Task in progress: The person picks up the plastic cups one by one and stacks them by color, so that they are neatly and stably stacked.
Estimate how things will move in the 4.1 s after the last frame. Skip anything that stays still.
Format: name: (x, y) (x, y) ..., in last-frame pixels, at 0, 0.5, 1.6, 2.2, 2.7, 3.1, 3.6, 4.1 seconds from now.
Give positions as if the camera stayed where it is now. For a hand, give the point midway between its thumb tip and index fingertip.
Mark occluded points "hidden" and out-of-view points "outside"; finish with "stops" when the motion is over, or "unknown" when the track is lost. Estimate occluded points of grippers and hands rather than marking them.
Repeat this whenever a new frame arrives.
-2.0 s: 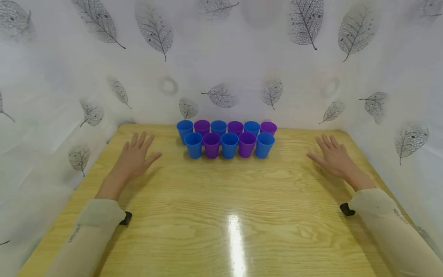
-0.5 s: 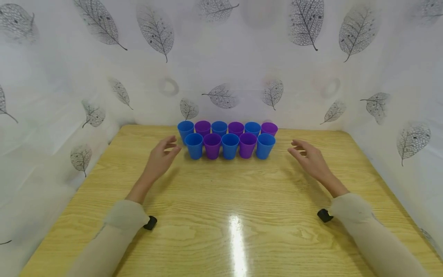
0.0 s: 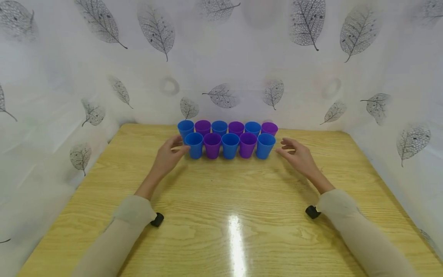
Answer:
blue plastic cup: (195, 145) (195, 145) (195, 146) (193, 149) (192, 154) (193, 160) (198, 165) (209, 166)
blue plastic cup: (265, 146) (265, 146) (266, 146) (274, 148) (281, 153) (287, 156) (289, 165) (285, 170)
left hand: (185, 141) (190, 140) (193, 139) (190, 143) (191, 150) (193, 156) (198, 160) (210, 161)
right hand: (280, 144) (273, 143) (267, 143) (275, 144) (282, 148) (287, 152) (290, 162) (286, 167)

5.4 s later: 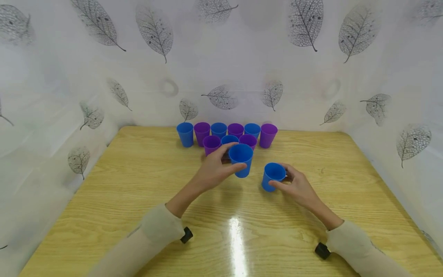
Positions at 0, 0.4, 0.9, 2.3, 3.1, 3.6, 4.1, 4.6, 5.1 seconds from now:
blue plastic cup: (241, 160) (260, 155) (273, 153) (275, 171) stops
left hand: (242, 154) (261, 149) (274, 146) (265, 152) (218, 135) (188, 129) (178, 127) stops

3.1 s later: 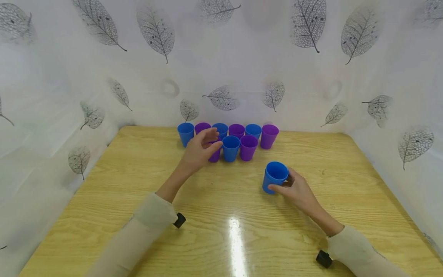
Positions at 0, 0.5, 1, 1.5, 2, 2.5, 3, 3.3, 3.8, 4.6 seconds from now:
blue plastic cup: (186, 134) (186, 134) (186, 134) (186, 134) (186, 134) (187, 135) (181, 135) (178, 138) (178, 143) (197, 159)
left hand: (219, 136) (190, 129) (179, 127) (181, 128) (182, 129) (185, 129) (181, 129) (178, 130) (177, 136) (197, 153)

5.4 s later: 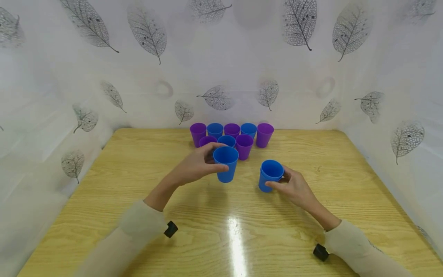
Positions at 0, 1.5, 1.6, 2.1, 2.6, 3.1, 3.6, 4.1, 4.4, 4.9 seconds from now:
blue plastic cup: (226, 164) (271, 152) (272, 154) (274, 161) (273, 168) stops
left hand: (227, 159) (273, 146) (274, 147) (276, 155) (275, 156) (264, 155) (244, 149) (225, 137) (225, 138) (227, 141)

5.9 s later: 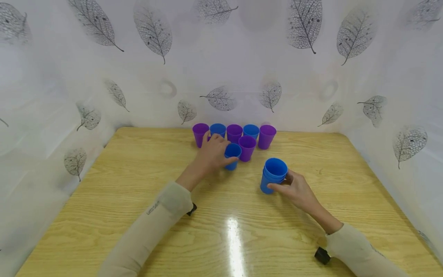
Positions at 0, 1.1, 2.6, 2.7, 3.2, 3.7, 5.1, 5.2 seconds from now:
blue plastic cup: (233, 156) (239, 171) (240, 161) (241, 159) (251, 151) (265, 148) (277, 165) (277, 165)
left hand: (233, 151) (241, 166) (243, 153) (244, 150) (254, 141) (269, 137) (276, 145) (272, 144)

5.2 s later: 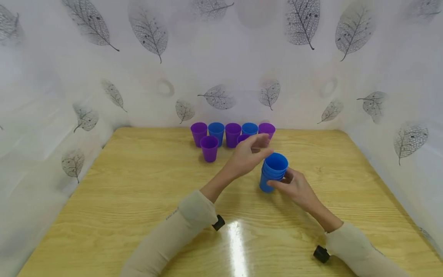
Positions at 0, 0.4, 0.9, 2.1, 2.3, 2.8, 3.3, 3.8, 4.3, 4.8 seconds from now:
blue plastic cup: (250, 129) (250, 129) (250, 129) (251, 129) (251, 129) (250, 128) (250, 120) (246, 117) (234, 125) (238, 135)
left hand: (271, 142) (255, 129) (251, 122) (252, 126) (251, 126) (252, 126) (253, 114) (249, 108) (238, 112) (241, 123)

